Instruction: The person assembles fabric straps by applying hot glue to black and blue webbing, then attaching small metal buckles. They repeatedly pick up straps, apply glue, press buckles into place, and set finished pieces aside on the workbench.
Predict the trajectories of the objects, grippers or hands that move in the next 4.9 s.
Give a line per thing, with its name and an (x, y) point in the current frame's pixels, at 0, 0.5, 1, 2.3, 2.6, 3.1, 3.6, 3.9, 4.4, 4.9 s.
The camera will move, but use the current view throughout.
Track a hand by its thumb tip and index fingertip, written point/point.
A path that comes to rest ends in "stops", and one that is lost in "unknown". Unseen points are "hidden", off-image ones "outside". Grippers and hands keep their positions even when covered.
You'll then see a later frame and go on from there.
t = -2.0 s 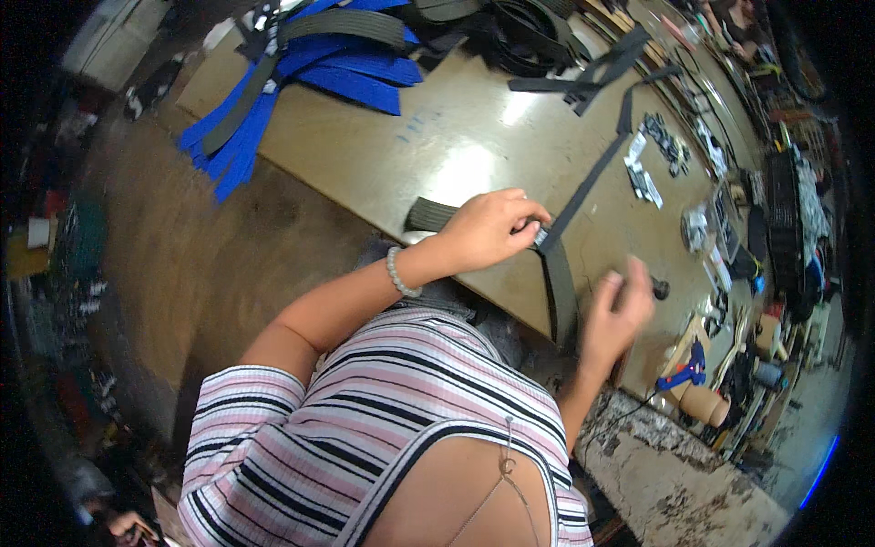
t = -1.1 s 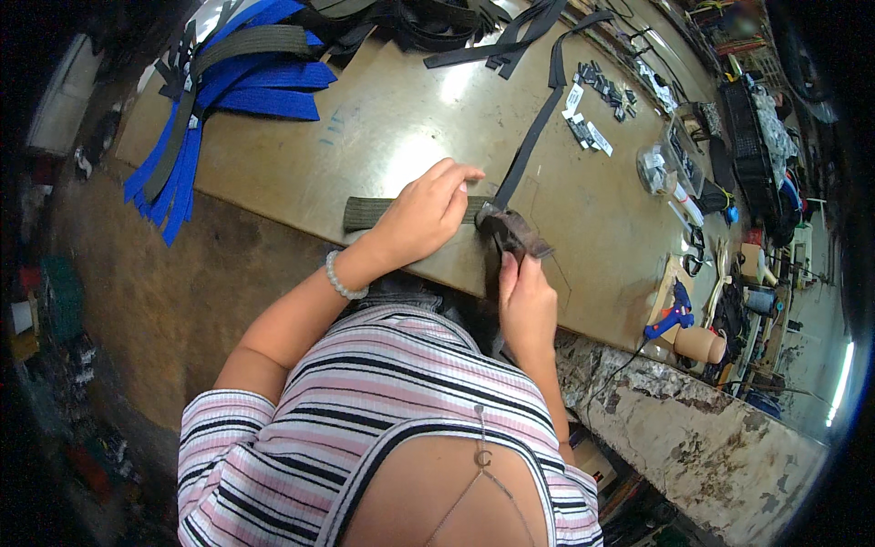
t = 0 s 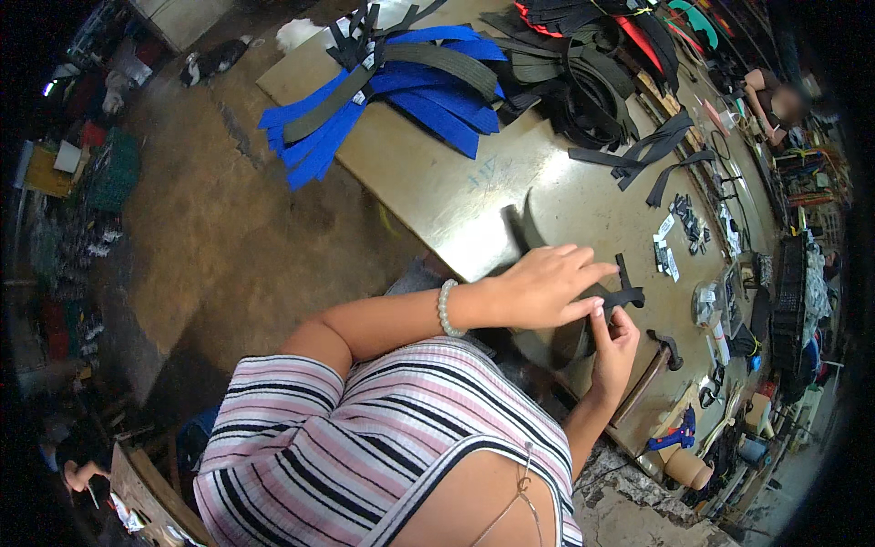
blue hot glue gun: (678, 433) (678, 433) (678, 433) (678, 433) (680, 431) (644, 303) (639, 291) (622, 314) (700, 411) (689, 428)
olive webbing strap with black tails: (591, 298) (584, 291) (572, 288) (569, 276) (577, 276) (579, 276) (580, 275) (580, 274) (586, 284) (584, 280)
small white label: hidden hidden hidden hidden hidden hidden hidden hidden (560, 272) (570, 334)
left hand: (597, 311)/(607, 281) (574, 291)/(571, 279) (569, 279)/(580, 263) (561, 275)/(576, 265) (571, 275)/(579, 266) (569, 273)/(584, 257) (570, 274)/(589, 253) (571, 274)/(590, 253) (578, 278)/(601, 257) (567, 347)/(634, 279)
right hand: (595, 308)/(595, 324) (609, 293)/(621, 267) (581, 289)/(588, 273) (597, 407)/(599, 405) (673, 429)/(679, 449) (633, 306)/(645, 301) (628, 293)/(644, 291) (609, 317)/(626, 312) (699, 402)/(695, 414) (579, 350)/(590, 331)

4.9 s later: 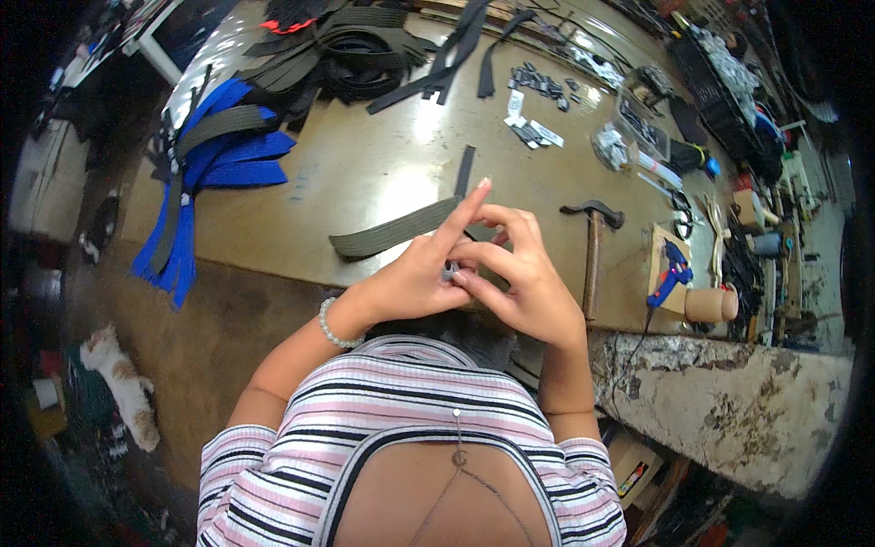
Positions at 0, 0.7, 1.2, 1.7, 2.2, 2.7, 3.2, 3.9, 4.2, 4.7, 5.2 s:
small white label: (450, 272) (465, 246) (472, 261) (466, 250) (461, 248) (456, 247) (457, 214) (457, 212) (458, 211) (469, 203) (464, 219)
left hand: (465, 283)/(477, 178) (454, 247)/(463, 231) (462, 260)/(467, 236) (451, 251)/(448, 244) (439, 250)/(438, 246) (441, 249)/(437, 244) (448, 212)/(433, 212) (429, 236)/(432, 211) (438, 222)/(435, 212) (446, 219)/(434, 212) (454, 220)/(449, 203)
right hand: (471, 280)/(466, 257) (490, 262)/(484, 248) (474, 261)/(470, 243) (467, 266)/(466, 240) (465, 260)/(459, 245) (458, 255)/(457, 249) (455, 218)/(468, 229) (454, 218)/(467, 230) (456, 219)/(467, 231) (467, 209)/(466, 191) (468, 183)/(461, 173)

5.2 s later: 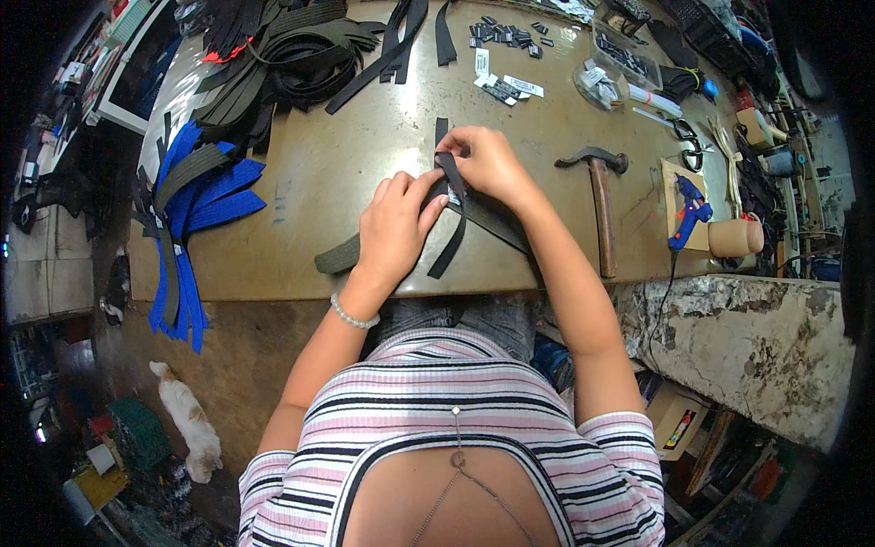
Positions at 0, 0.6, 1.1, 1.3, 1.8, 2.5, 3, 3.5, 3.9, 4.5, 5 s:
hammer with wooden handle: (603, 202) (618, 190) (504, 216) (471, 225) (620, 197) (622, 192) (622, 194) (620, 196) (620, 196) (618, 195) (623, 215)
olive webbing strap with black tails: (450, 196) (440, 212) (439, 211) (429, 211) (444, 215) (409, 158) (158, 207) (160, 200) stops
small white label: (453, 198) (448, 216) (448, 216) (445, 216) (438, 215) (410, 169) (151, 214) hidden hidden hidden hidden
long black fabric strip: (373, 72) (373, 72) (373, 72) (373, 72) (373, 72) (373, 72) (373, 72) (373, 72) (373, 72) (391, 57) (388, 61)
left hand: (444, 201)/(435, 184) (421, 208)/(432, 184) (387, 204)/(400, 174) (401, 200)/(404, 181) (431, 211)/(422, 201) (366, 164)/(363, 155) (139, 217)/(134, 213) outside outside (355, 106)/(342, 102) (358, 106)/(342, 112)
right hand: (452, 157)/(443, 149) (613, 194)/(617, 206) (487, 238)/(499, 222) (475, 240)/(498, 237) (619, 206)/(635, 208) (619, 204)/(637, 204) (620, 205)/(637, 205) (618, 208)/(634, 208) (617, 207)/(634, 208) (616, 207)/(632, 206) (557, 212)/(574, 193)

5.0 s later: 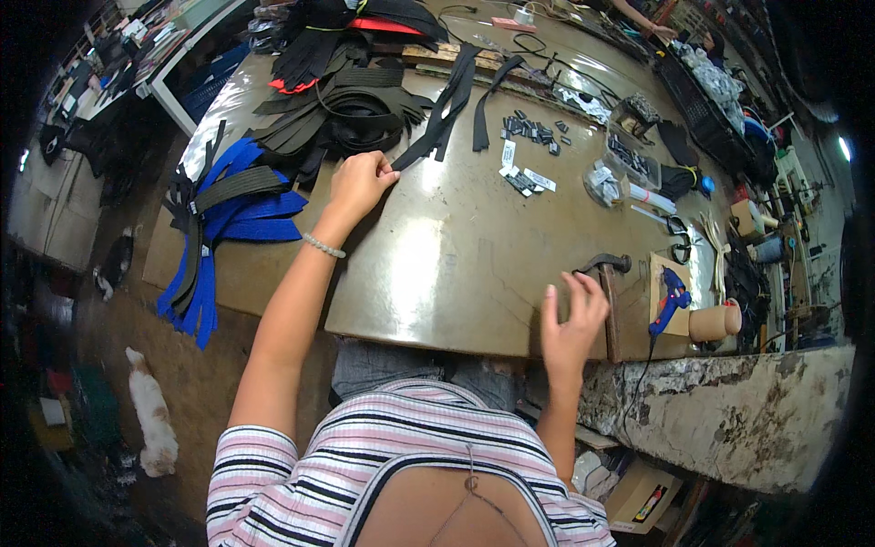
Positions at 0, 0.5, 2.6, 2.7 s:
long black fabric strip: (431, 137) (445, 176) (449, 240) (449, 240)
long black fabric strip: hidden (432, 179) (391, 200) (391, 200)
left hand: (397, 171)/(382, 173) (421, 249)/(415, 247) (436, 326)/(441, 284) (436, 326)/(441, 284)
right hand: (552, 293)/(568, 277) (430, 235)/(419, 247) (663, 355)/(662, 352) (669, 361)/(670, 360)

